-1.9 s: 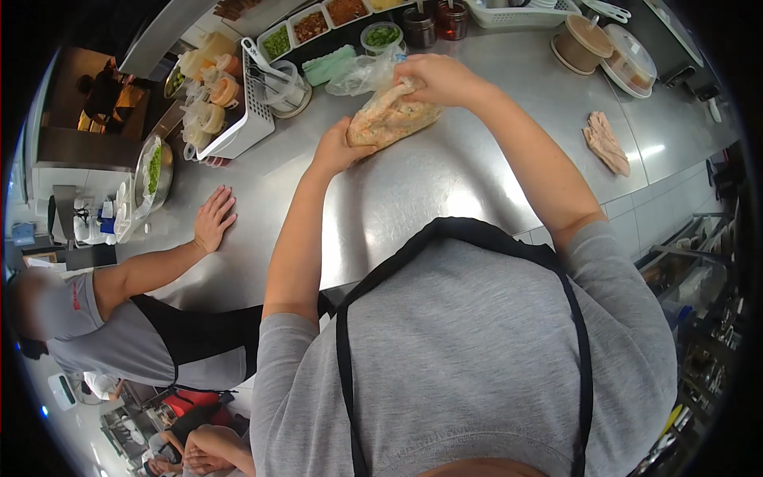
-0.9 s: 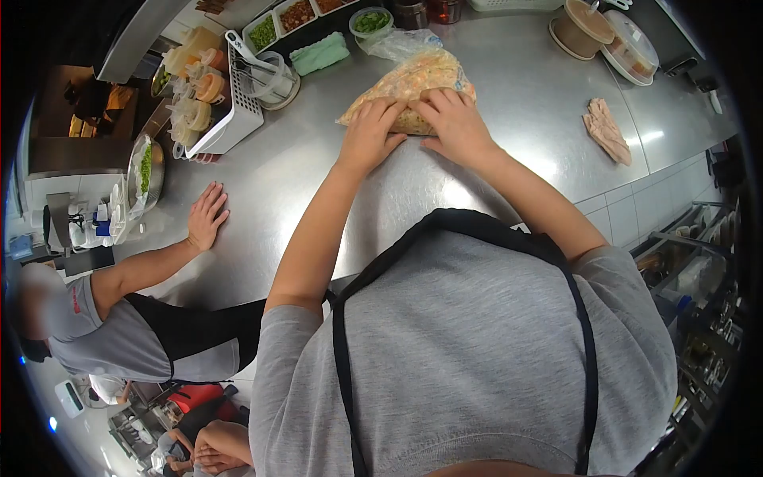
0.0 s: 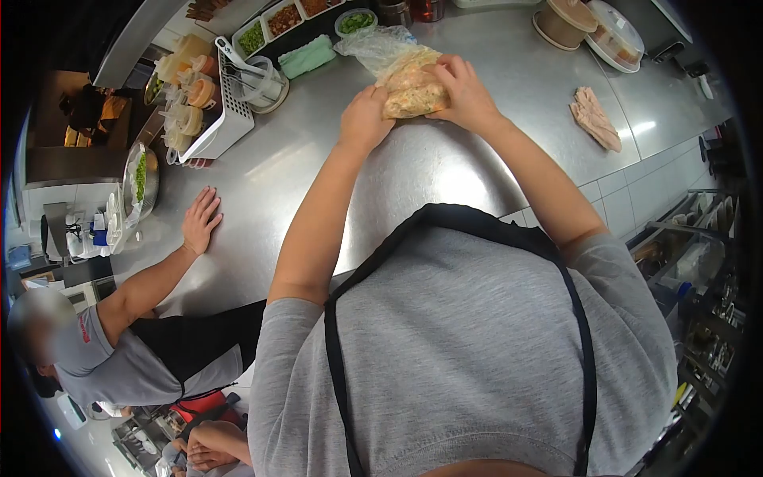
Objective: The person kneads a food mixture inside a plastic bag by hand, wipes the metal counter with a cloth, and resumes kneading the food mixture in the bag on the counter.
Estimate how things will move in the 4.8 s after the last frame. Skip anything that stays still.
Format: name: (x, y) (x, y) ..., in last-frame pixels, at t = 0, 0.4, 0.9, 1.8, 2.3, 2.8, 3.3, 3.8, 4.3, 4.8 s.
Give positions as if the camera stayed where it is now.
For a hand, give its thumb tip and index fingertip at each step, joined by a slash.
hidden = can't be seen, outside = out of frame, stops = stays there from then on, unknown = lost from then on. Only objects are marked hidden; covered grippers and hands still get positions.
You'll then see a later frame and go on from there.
clear plastic bag of food mixture: (411, 86) (414, 88) (405, 106) (373, 130) (356, 145) (363, 141) (368, 140) (370, 136) (369, 133) (361, 142)
left hand: (390, 120)/(387, 92) (402, 125)/(395, 96) (443, 168)/(447, 109) (367, 151)/(345, 119) (358, 166)/(338, 134) (349, 153)/(335, 124) (347, 144)/(333, 120) (356, 136)/(348, 115) (358, 165)/(357, 148) (386, 201)/(376, 175)
right hand: (439, 105)/(427, 77) (453, 104)/(441, 74) (455, 134)/(454, 100) (401, 139)/(380, 109) (382, 155)/(362, 124) (372, 139)/(356, 118) (369, 131)/(359, 117) (377, 128)/(361, 110) (388, 137)/(375, 107) (384, 159)/(384, 117)

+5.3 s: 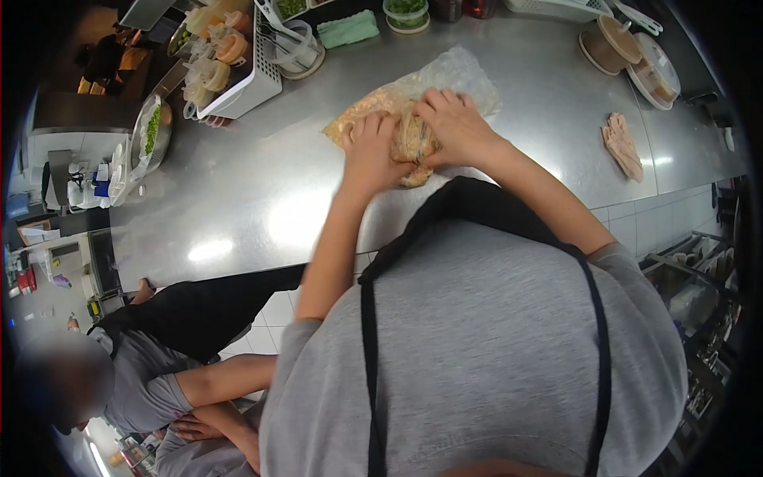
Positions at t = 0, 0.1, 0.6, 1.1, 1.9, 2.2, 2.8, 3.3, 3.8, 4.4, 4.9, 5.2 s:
clear plastic bag of food mixture: (403, 125) (398, 119) (392, 130) (406, 128) (408, 139) (405, 136) (410, 139) (412, 141) (408, 146) (410, 147) stops
left hand: (410, 162)/(395, 121) (398, 176)/(376, 150) (344, 206)/(322, 196) (410, 163)/(393, 119) (401, 154)/(393, 124) (407, 155)/(392, 124) (407, 174)/(401, 148) (405, 179)/(412, 164) (415, 183)/(387, 125) (417, 177)/(400, 137) (407, 178)/(399, 142) (406, 177)/(397, 140)
right hand: (431, 156)/(420, 115) (432, 157)/(420, 115) (428, 161)/(417, 113) (422, 157)/(415, 110) (419, 141)/(410, 120) (417, 148)/(411, 118) (444, 160)/(445, 111) (432, 178)/(425, 116) (430, 179)/(421, 122) (426, 177)/(413, 124) (444, 128)/(446, 100) (477, 93)/(485, 86)

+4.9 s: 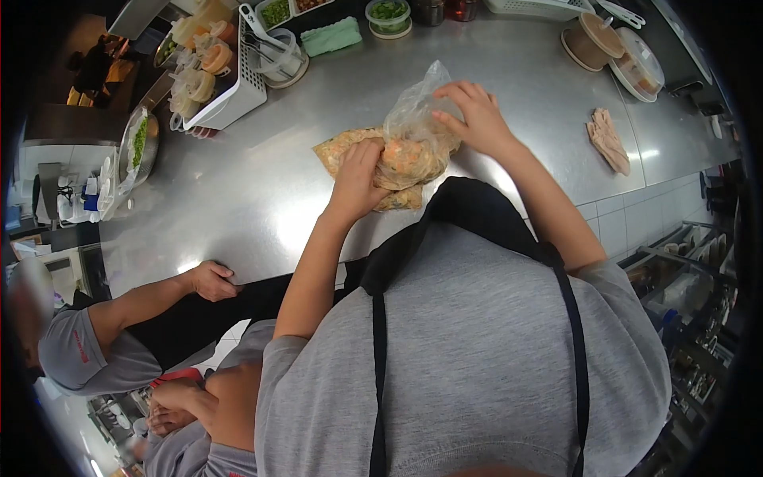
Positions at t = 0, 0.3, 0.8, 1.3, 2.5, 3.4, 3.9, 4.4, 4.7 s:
clear plastic bag of food mixture: (401, 153) (401, 150) (397, 149) (395, 151) (404, 148) (405, 138) stops
left hand: (394, 183)/(385, 147) (393, 182)/(383, 145) (396, 176)/(382, 143) (396, 175)/(385, 145) (402, 141)/(387, 126) (405, 148)/(403, 136) (408, 172)/(398, 132) (403, 172)/(405, 150) (405, 170)/(404, 143)
right hand: (430, 131)/(431, 103) (461, 95)/(469, 88) (421, 173)/(410, 138) (412, 178)/(404, 141) (494, 98)/(490, 98) (424, 159)/(418, 128) (428, 166)/(414, 132) (422, 171)/(416, 149) (430, 168)/(417, 133)

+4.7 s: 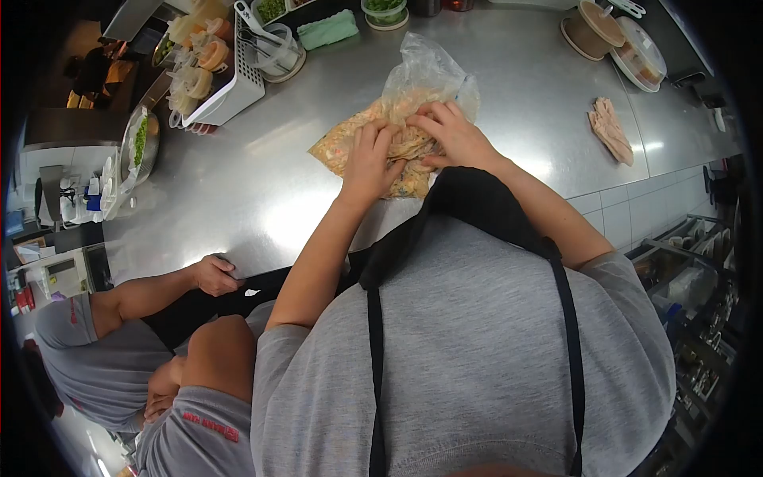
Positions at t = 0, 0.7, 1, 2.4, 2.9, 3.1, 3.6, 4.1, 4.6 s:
clear plastic bag of food mixture: (401, 129) (401, 132) (402, 131) (394, 107) (405, 51) (405, 74) (410, 116) (378, 72) (231, 119)
pale pink cloth: (609, 131) (609, 131) (609, 131) (609, 131) (609, 131) (609, 131) (609, 131) (479, 142) (377, 184)
left hand: (403, 161)/(401, 133) (404, 158)/(405, 123) (408, 157)/(405, 128) (352, 24)/(359, 38) outside outside (452, 102)/(427, 69) (297, 33)/(285, 15) (135, 96)/(127, 85)
right hand: (427, 158)/(414, 122) (428, 156)/(418, 128) (430, 158)/(422, 134) (470, 42)/(480, 38) outside outside (587, 92)/(598, 78) (486, 156)/(474, 135) (388, 188)/(370, 174)

